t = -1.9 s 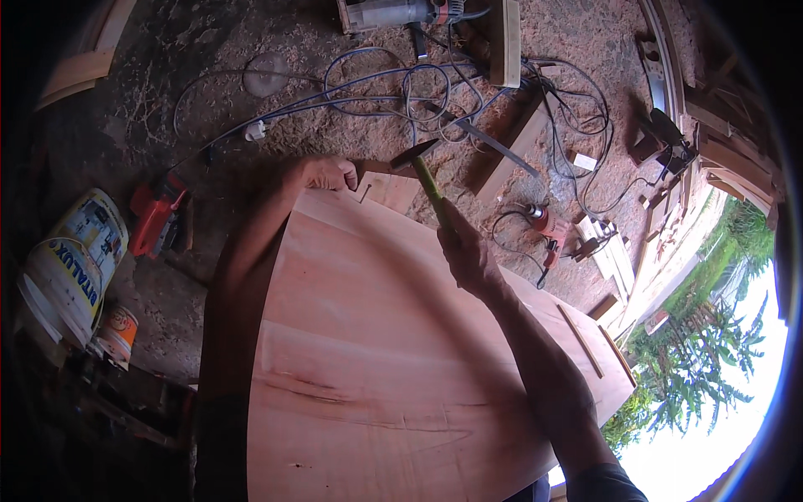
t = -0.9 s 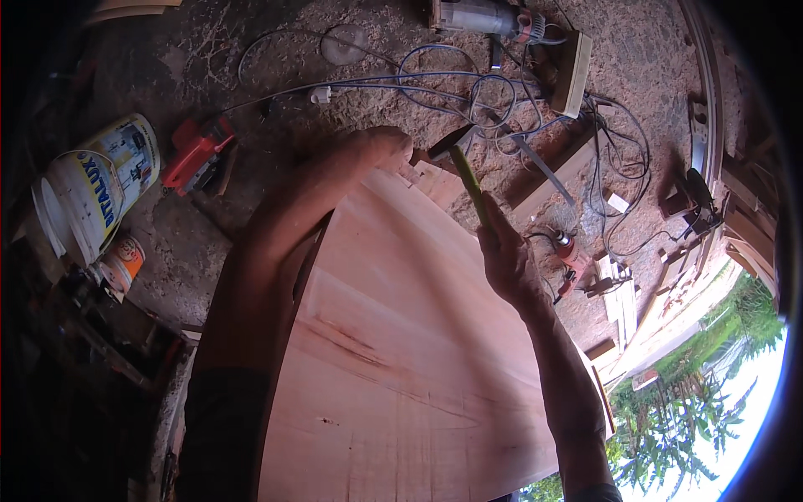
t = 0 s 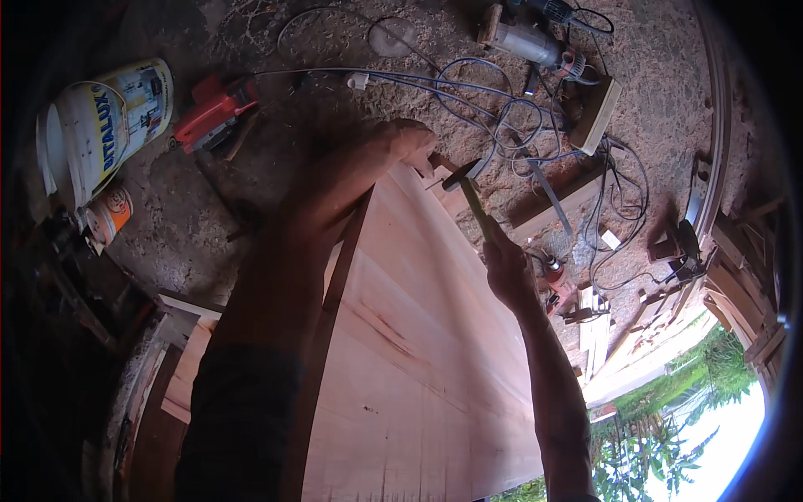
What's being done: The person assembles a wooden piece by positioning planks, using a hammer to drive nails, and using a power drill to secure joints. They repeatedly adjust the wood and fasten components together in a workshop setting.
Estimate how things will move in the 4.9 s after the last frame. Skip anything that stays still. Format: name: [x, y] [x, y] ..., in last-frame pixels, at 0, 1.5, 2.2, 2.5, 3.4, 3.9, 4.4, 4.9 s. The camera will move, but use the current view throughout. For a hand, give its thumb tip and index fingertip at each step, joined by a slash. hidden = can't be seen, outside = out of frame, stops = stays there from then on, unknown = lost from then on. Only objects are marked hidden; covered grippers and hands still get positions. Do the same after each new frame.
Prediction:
hammer with green handle: [473, 201] [546, 158] [503, 190] [473, 208] [525, 216] [585, 187] [641, 158] [520, 179]
left hand: [436, 180]/[419, 162] [421, 436]/[389, 403] [433, 436]/[412, 414] [448, 441]/[418, 418] [512, 446]/[423, 394] [518, 432]/[423, 407] [490, 436]/[474, 424] [497, 442]/[474, 425]
right hand: [492, 246]/[498, 216] [547, 215]/[559, 183] [529, 218]/[540, 188] [505, 236]/[510, 208] [538, 250]/[533, 243] [514, 257]/[514, 238] [561, 197]/[566, 173] [543, 216]/[544, 193]

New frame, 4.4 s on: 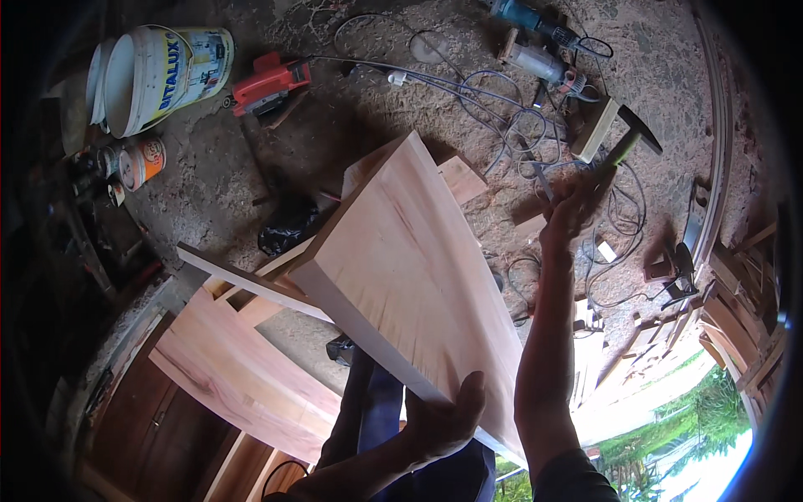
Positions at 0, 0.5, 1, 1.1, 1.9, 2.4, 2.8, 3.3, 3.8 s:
hammer with green handle: [621, 151] [516, 164] [477, 176] [568, 146] [584, 158] [461, 181] [480, 174] hidden hidden
left hand: [475, 385]/[460, 362] [482, 376]/[460, 359] [480, 374]/[460, 351] [480, 376]/[457, 353] [481, 377]/[457, 352] [474, 382]/[448, 354] [480, 383]/[466, 357] [490, 374]/[415, 305] [505, 365]/[421, 298]
right hand: [550, 181]/[557, 164] [534, 196]/[536, 179] [513, 191]/[516, 173] [539, 190]/[541, 178] [500, 192]/[503, 179] [480, 204]/[481, 189] [490, 202]/[487, 192] [479, 207]/[477, 196] [515, 244]/[511, 235]

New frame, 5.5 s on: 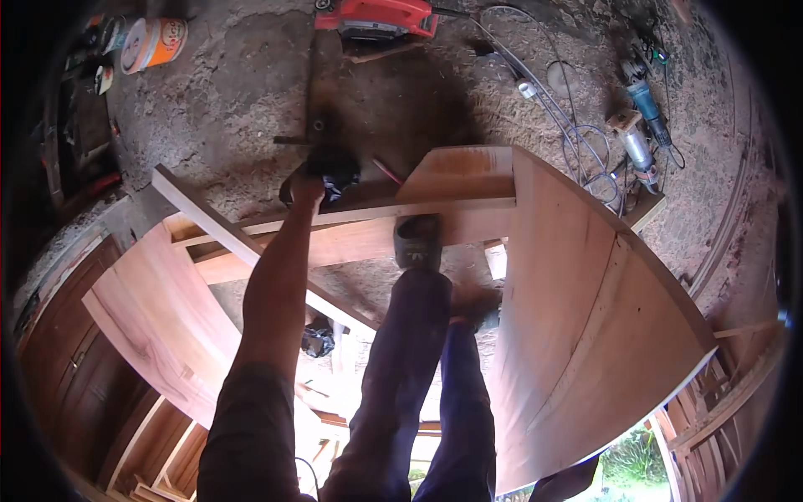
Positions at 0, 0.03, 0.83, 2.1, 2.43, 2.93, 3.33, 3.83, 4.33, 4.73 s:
hammer with green handle: hidden hidden hidden [618, 392] [624, 394] [613, 410] [637, 388] [617, 405] [603, 409] [602, 389]
left hand: [324, 174]/[324, 167] [328, 175]/[327, 169] [342, 175]/[335, 168] [280, 212]/[277, 215] [404, 131]/[401, 137] [299, 214]/[308, 211] [346, 170]/[338, 171] [350, 175]/[347, 174] [337, 163]/[333, 162] [282, 167]/[273, 168]
right hand: [575, 450]/[595, 444] [576, 448]/[596, 443] [584, 449]/[591, 445] [567, 434]/[579, 422] [572, 432]/[586, 419] [571, 437]/[577, 426] [576, 445]/[582, 446] [561, 454]/[568, 455] [564, 450]/[563, 441] [558, 438]/[565, 423]

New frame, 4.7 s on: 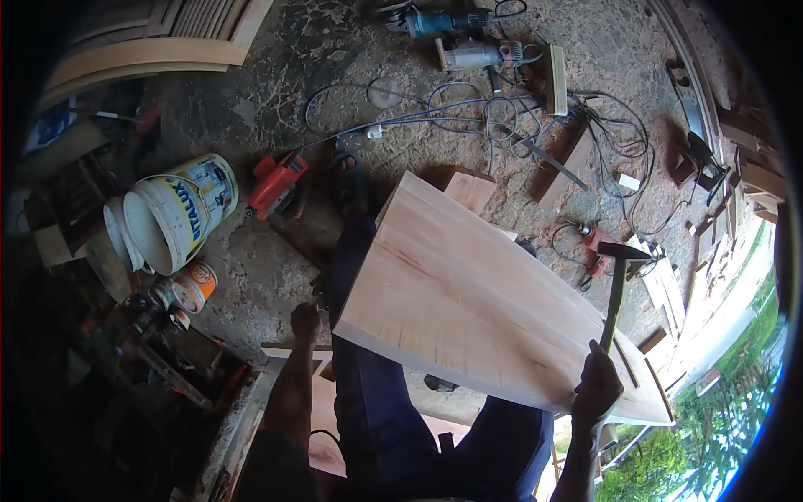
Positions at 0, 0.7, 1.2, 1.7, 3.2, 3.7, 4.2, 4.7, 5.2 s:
hammer with green handle: [616, 289] [609, 300] [624, 322] [611, 319] [472, 166] [501, 143] [473, 160] [511, 137] [469, 182]
small metal nail: hidden hidden [439, 155] hidden [445, 180] stops
left hand: [321, 304]/[318, 308] [358, 155]/[363, 146] [439, 175]/[437, 175] [434, 187]/[429, 187] [444, 185]/[439, 192] [443, 186]/[439, 192] [442, 186]/[438, 192] [442, 187]/[437, 193] [419, 189]/[418, 190]
right hand: [591, 365]/[592, 347] [582, 373]/[583, 356] [588, 392]/[591, 377] [584, 384]/[586, 370] [485, 193]/[486, 172] [490, 180]/[495, 159] [489, 184]/[488, 163] [495, 176]/[498, 157] [488, 198]/[487, 179]

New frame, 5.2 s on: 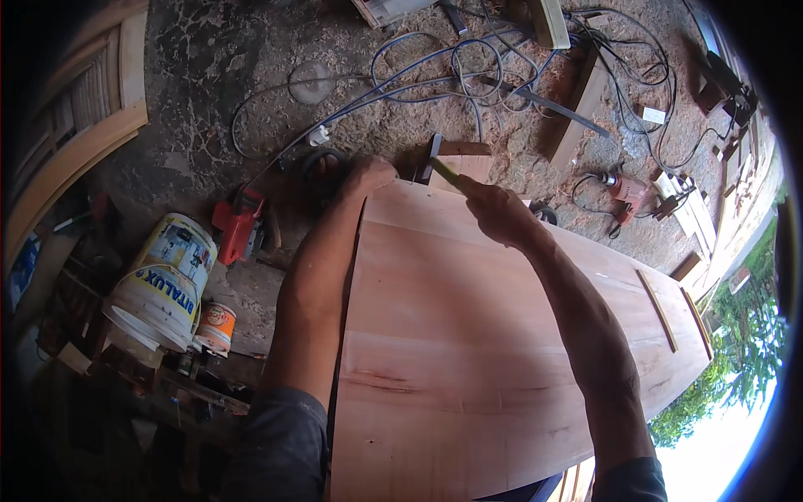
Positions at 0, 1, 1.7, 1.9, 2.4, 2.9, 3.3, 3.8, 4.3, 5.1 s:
hammer with green handle: [447, 173] [511, 85] [541, 81] [492, 58] [547, 75] [437, 160] [449, 96] [410, 206] [678, 415] [513, 423]
left hand: [390, 177]/[389, 175] [385, 223]/[394, 227] [381, 227]/[393, 229] [382, 222]/[391, 223] [386, 225]/[393, 229] [380, 224]/[387, 226] [383, 223]/[389, 226] [354, 216]/[362, 221] [209, 308]/[215, 272] [642, 360]/[627, 337]
right hand: [477, 190]/[469, 161] [494, 155]/[495, 118] [510, 138]/[522, 99] [510, 141]/[509, 103] [480, 172]/[480, 132] [466, 166]/[459, 139] [470, 158]/[468, 126] [442, 231]/[427, 210] [618, 454]/[634, 436] [500, 426]/[499, 426]

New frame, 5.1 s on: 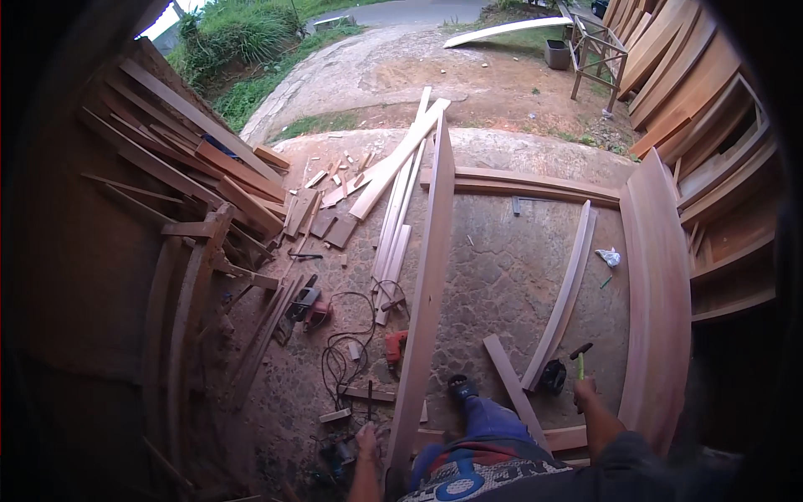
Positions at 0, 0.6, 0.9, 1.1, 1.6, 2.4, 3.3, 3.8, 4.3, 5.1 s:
hammer with green handle: [581, 365] [566, 391] [568, 330] [574, 287] [576, 224] [570, 155] [502, 79] [505, 90] [497, 90] [474, 107]
left hand: [370, 423]/[376, 422] [384, 363]/[389, 366] [385, 327]/[391, 327] [385, 300]/[390, 301] [425, 247]/[429, 250] [446, 181]/[446, 188] [505, 137]/[506, 147] [491, 122]/[491, 133] [460, 128]/[455, 137] [455, 130]/[447, 133]
right hand: [577, 384]/[577, 386] [559, 406]/[557, 410] [572, 341]/[571, 346] [573, 301]/[573, 305] [596, 256]/[595, 260] [574, 166]/[576, 170] [508, 81]/[509, 83] [512, 88]/[513, 91] [503, 89]/[506, 92] [480, 99]/[479, 101]

